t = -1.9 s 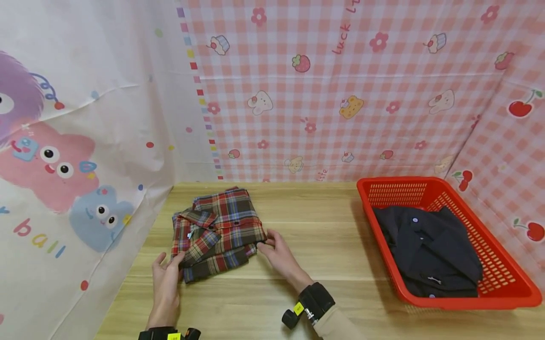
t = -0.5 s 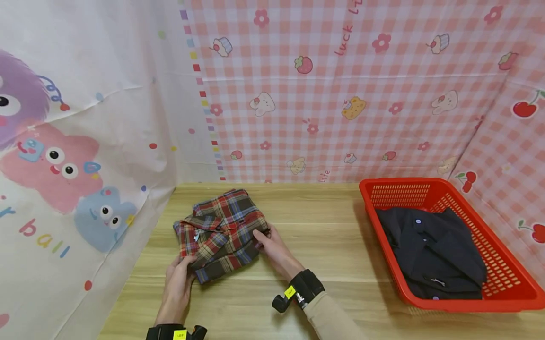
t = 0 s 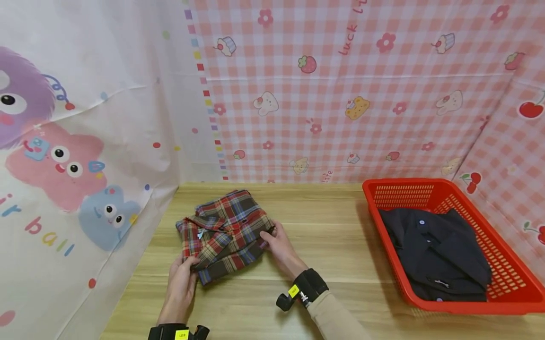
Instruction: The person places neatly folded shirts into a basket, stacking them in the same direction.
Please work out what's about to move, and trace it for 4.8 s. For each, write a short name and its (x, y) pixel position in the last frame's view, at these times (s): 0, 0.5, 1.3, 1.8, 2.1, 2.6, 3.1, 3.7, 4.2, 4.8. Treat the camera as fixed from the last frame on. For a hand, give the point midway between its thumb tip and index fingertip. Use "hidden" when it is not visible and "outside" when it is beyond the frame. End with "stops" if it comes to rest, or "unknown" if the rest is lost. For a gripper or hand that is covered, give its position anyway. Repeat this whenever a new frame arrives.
folded red plaid shirt: (225, 235) (230, 238) (237, 240) (243, 234) (250, 230) (260, 229) (269, 228) (277, 227) (284, 227) (294, 228)
left hand: (196, 247) (201, 246) (206, 245) (213, 238) (219, 234) (229, 231) (238, 230) (246, 229) (252, 228) (262, 228)
right hand: (263, 224) (269, 226) (276, 224) (285, 220) (292, 217) (302, 217) (312, 218) (320, 219) (327, 221) (336, 225)

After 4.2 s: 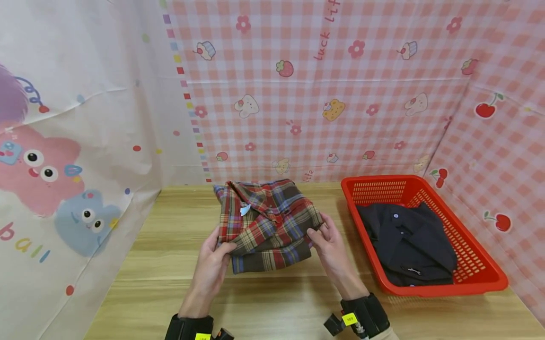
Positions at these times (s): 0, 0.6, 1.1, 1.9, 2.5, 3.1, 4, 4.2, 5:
folded red plaid shirt: (267, 225) (277, 225) (288, 224) (302, 223) (317, 225) (331, 225) (350, 223) (356, 223) (380, 222)
left hand: (235, 227) (245, 227) (256, 225) (267, 224) (281, 223) (294, 224) (310, 220) (316, 220) (338, 220)
right hand: (307, 218) (316, 221) (328, 222) (339, 223) (353, 226) (368, 226) (386, 227) (391, 229) (416, 227)

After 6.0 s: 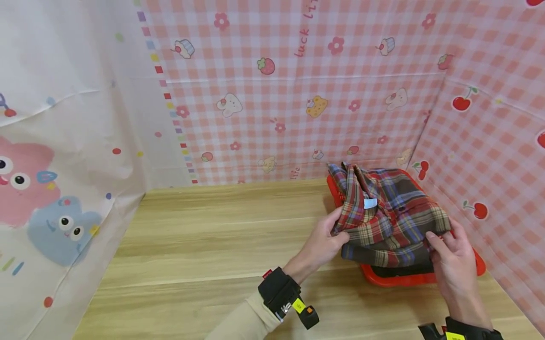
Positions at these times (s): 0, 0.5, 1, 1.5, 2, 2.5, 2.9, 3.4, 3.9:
folded red plaid shirt: (391, 216) (403, 215) (410, 218) (411, 220) (406, 227) (404, 231) stops
left hand: (348, 216) (360, 219) (367, 222) (369, 225) (366, 235) (364, 241) (364, 235) (350, 227) (335, 236)
right hand: (424, 220) (434, 222) (439, 223) (438, 226) (436, 229) (431, 227) (435, 227) (446, 229) (452, 229)

